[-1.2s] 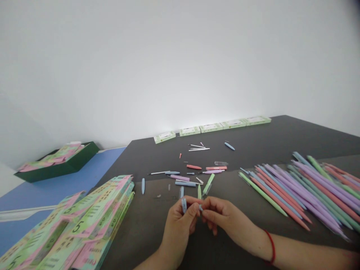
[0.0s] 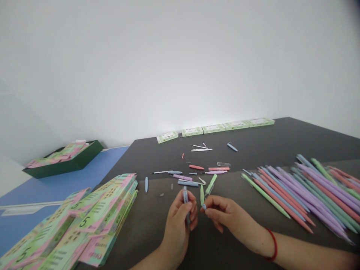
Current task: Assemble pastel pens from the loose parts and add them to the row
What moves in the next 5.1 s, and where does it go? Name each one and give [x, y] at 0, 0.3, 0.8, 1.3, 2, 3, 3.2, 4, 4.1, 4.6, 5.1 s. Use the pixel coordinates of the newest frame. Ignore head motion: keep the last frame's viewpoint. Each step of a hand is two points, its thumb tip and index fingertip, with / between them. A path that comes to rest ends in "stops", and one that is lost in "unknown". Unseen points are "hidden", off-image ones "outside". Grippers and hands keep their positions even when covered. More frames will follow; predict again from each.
white ink refill: [199, 146] [199, 146] [199, 146] [199, 146] [196, 146] [212, 187] [217, 182] [217, 186] [217, 186] [218, 188] [220, 191]
left hand: [193, 201]/[194, 203] [205, 211]/[202, 211] [205, 206]/[203, 210] [203, 206]/[201, 211] [205, 209]/[201, 211] [204, 208]/[201, 210] [206, 208]/[202, 210] [206, 209]/[201, 212] [206, 209]/[201, 212] [204, 207]/[198, 210] [200, 203]/[197, 208]
right hand: [203, 210]/[204, 215] [207, 204]/[207, 207] [207, 199]/[200, 191] [202, 154]/[201, 151] [196, 150]/[196, 146] [214, 179]/[216, 186] [218, 177]/[219, 184] [219, 182]/[221, 188] [219, 182]/[220, 188] [218, 183]/[218, 188] [221, 192]/[215, 196]

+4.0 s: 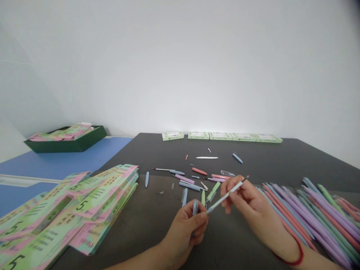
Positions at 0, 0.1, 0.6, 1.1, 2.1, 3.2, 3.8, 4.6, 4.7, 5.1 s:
blue pen barrel: [195, 210] [195, 210] [191, 208] [190, 206] [188, 207] [189, 205] [189, 204] [193, 205] [194, 215] [190, 201]
small blue pen clicker: [209, 211] [209, 210] [208, 211] [205, 207] [205, 210] [204, 209] [203, 205] [201, 207] [203, 204] [211, 196]
white ink refill: [228, 194] [228, 194] [227, 195] [230, 199] [232, 204] [231, 200] [211, 189] [205, 184] stops
left hand: [209, 215]/[202, 217] [209, 215]/[202, 217] [207, 212]/[200, 215] [203, 207]/[198, 212] [201, 207]/[200, 217] [203, 208]/[198, 218] [200, 204]/[197, 215] [201, 204]/[201, 209] [196, 200]/[202, 205] [189, 193]/[191, 195]
right hand: [228, 190]/[229, 196] [228, 190]/[228, 195] [226, 191]/[226, 196] [228, 201]/[222, 203] [219, 207]/[209, 208] [219, 203]/[211, 211] [213, 195]/[218, 201] [205, 210]/[201, 211] [206, 204]/[204, 208] [215, 193]/[213, 197]

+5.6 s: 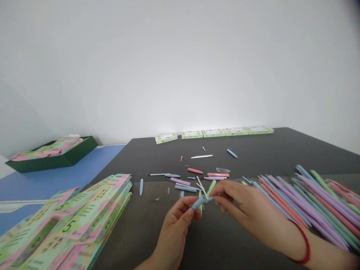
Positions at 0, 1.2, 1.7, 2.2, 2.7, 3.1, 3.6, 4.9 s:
blue pen barrel: [196, 205] [207, 212] [207, 217] [206, 217] [217, 244] [217, 237] [192, 224] [190, 221]
small blue pen clicker: [210, 200] [216, 203] [213, 207] hidden hidden hidden hidden hidden
white ink refill: [201, 184] [201, 184] [201, 184] [201, 184] [201, 184] [199, 180] [215, 218] [209, 241]
left hand: [196, 208]/[199, 205] [209, 222]/[210, 224] [206, 224]/[211, 226] [204, 225]/[210, 222] [214, 242]/[221, 238] [213, 246]/[220, 242] [205, 236]/[201, 231] [212, 226]/[204, 232]
right hand: [216, 197]/[212, 201] [220, 197]/[216, 203] [217, 211]/[209, 212] [218, 216]/[211, 210] [225, 192]/[223, 194] [196, 185]/[202, 184] [211, 215]/[215, 224] [181, 169]/[181, 164]

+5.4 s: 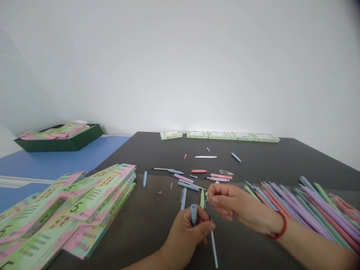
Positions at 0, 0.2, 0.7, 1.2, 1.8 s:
blue pen barrel: [194, 215] [195, 218] [195, 217] [197, 221] [200, 226]
white ink refill: [213, 243] [214, 244] [213, 247] [216, 251] [216, 249]
small metal spring: [207, 197] [212, 211] [210, 213] [212, 222] [217, 226]
left hand: [218, 225]/[207, 229] [219, 228]/[207, 231] [219, 228]/[206, 232] [221, 232]/[208, 234] [226, 243]/[212, 238]
right hand: [206, 196]/[209, 202] [212, 213]/[215, 217] [209, 215]/[212, 220] [212, 224]/[213, 225] [190, 186]/[189, 185]

